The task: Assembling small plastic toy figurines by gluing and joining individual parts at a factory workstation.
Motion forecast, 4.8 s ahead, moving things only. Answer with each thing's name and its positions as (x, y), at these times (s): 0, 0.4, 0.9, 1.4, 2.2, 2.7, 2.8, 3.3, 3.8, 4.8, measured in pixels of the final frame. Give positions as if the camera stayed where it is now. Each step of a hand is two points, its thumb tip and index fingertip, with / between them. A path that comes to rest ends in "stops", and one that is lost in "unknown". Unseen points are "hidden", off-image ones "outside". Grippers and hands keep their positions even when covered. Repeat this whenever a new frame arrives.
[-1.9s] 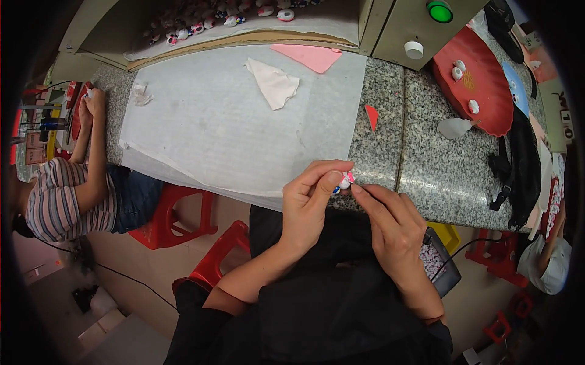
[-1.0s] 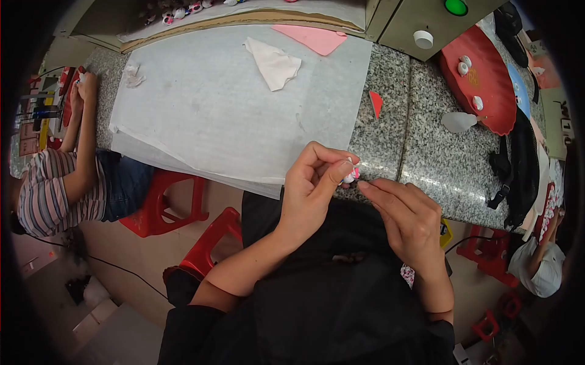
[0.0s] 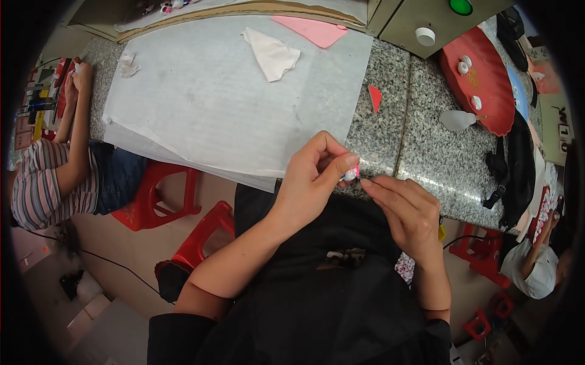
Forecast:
black utility knife: hidden hidden hidden (383, 187) (380, 187) (379, 187) (379, 187) (381, 188) (381, 188) (415, 209)
right hand: (386, 198)/(374, 182) (386, 199)/(371, 181) (405, 186)/(399, 168) (384, 201)/(370, 185) (404, 186)/(395, 168) (382, 201)/(367, 186) (382, 201)/(367, 186) (395, 199)/(381, 184) (383, 201)/(368, 186) unknown

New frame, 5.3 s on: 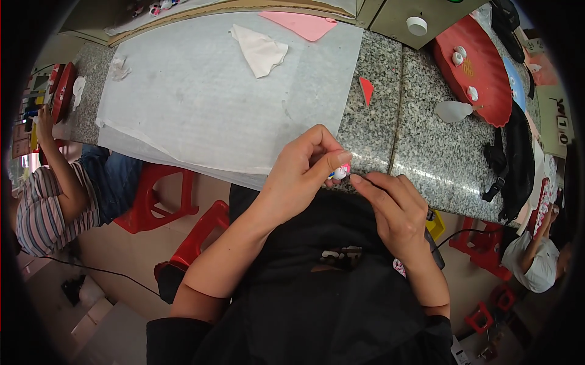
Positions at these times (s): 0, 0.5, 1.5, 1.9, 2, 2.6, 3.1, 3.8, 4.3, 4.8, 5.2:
black utility knife: (429, 215) hidden hidden hidden hidden hidden hidden (432, 194) (436, 175) (439, 172) (438, 177)
right hand: (376, 194)/(364, 178) (375, 199)/(360, 183) (370, 198)/(359, 182) (402, 171)/(397, 153) (403, 175)/(400, 157) (373, 198)/(358, 181) (400, 181)/(396, 165) (362, 181)/(368, 177) (350, 187)/(369, 178) (352, 187)/(373, 178) (359, 182)/(369, 176)

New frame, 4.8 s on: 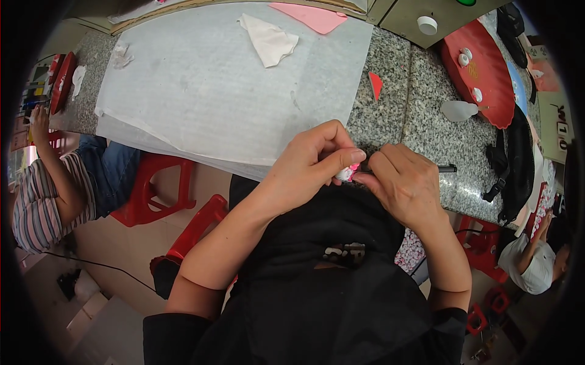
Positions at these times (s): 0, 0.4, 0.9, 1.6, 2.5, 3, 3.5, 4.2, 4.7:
small white, pink and blue cat figurine: (347, 170) (348, 170) (345, 160) (354, 169) (355, 177) (352, 178) (347, 178) (353, 181) (358, 189)
black utility knife: (445, 169) (445, 174) (439, 206) hidden hidden (365, 188) (358, 190) (412, 198) (450, 204)
right hand: (359, 181)/(380, 172) (367, 176)/(376, 170) (377, 177)/(373, 162) (356, 180)/(366, 158) (384, 190)/(393, 178) (371, 193)/(377, 187) (365, 201)/(367, 186) (383, 190)/(387, 179) (384, 195)/(381, 183)

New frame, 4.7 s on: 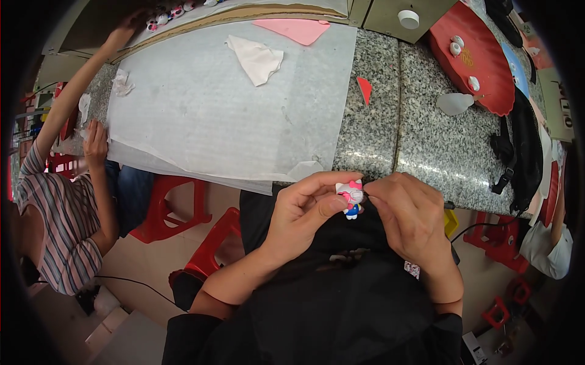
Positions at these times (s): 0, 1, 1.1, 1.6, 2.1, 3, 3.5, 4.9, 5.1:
small white, pink and blue cat figurine: (352, 197) (353, 215) (353, 216) (352, 219) (351, 228) (351, 234) (348, 229) (350, 238) (350, 239)
black utility knife: (448, 204) (455, 194) (455, 194) (456, 195) (458, 188) (453, 193) (454, 197) (457, 219) (459, 217)
left hand: (344, 198)/(353, 176) (345, 203)/(352, 198) (347, 204)/(352, 199) (347, 205)/(352, 203) (347, 208)/(352, 212) (344, 209)/(353, 219) (342, 202)/(354, 216) (348, 213)/(355, 227) (350, 215)/(354, 229)
right hand: (380, 200)/(374, 189) (384, 219)/(374, 204) (385, 219)/(374, 205) (383, 221)/(373, 207) (385, 229)/(375, 217) (380, 231)/(383, 225) (379, 231)/(381, 226) (378, 244)/(379, 237) (378, 248)/(378, 240)

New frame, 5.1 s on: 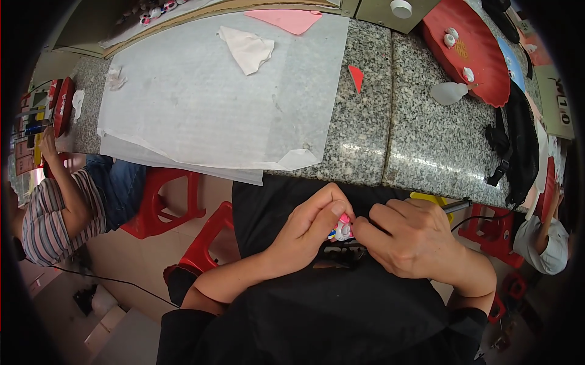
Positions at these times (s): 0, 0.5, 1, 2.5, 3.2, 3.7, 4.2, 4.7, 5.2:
small white, pink and blue cat figurine: (342, 229) (346, 236) (346, 237) (347, 250) (346, 255) (346, 259) (345, 259) (343, 254) (346, 262)
black utility knife: (454, 206) (458, 186) (460, 191) (458, 190) (455, 189) (453, 191) (455, 194) (457, 206) (449, 198)
left hand: (341, 204)/(347, 218) (347, 213)/(350, 225) (345, 214)/(347, 227) (352, 227)/(351, 240) (355, 231)/(353, 244) (357, 236)/(352, 250) (355, 236)/(353, 249) (353, 231)/(349, 244) (354, 238)/(350, 253)
right hand: (372, 238)/(371, 230) (378, 241)/(373, 235) (376, 241)/(373, 235) (379, 248)/(372, 239) (381, 257)/(376, 251) (380, 260)/(374, 255) (380, 261)/(373, 255) (377, 258)/(368, 253) (378, 261)/(369, 259)

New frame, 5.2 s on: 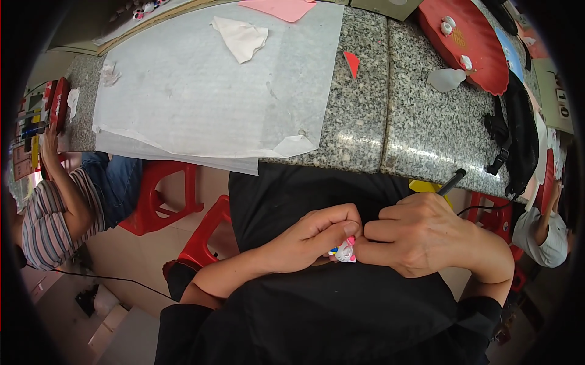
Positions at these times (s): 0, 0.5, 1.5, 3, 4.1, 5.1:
small white, pink and blue cat figurine: (345, 251) (343, 249) (341, 218) (347, 209) (340, 190) (344, 176)
black utility knife: (450, 183) (455, 192) hidden (379, 198) (408, 124) (414, 120)
left hand: (353, 226)/(349, 242) (351, 225)/(349, 240) (334, 200)/(339, 204) (342, 189)/(346, 193) (327, 176)/(350, 173) (335, 175)/(352, 148)
right hand: (378, 250)/(369, 247) (377, 250)/(370, 246) (378, 223)/(371, 208) (366, 208)/(372, 193) (403, 123)/(402, 102) (367, 177)/(370, 162)

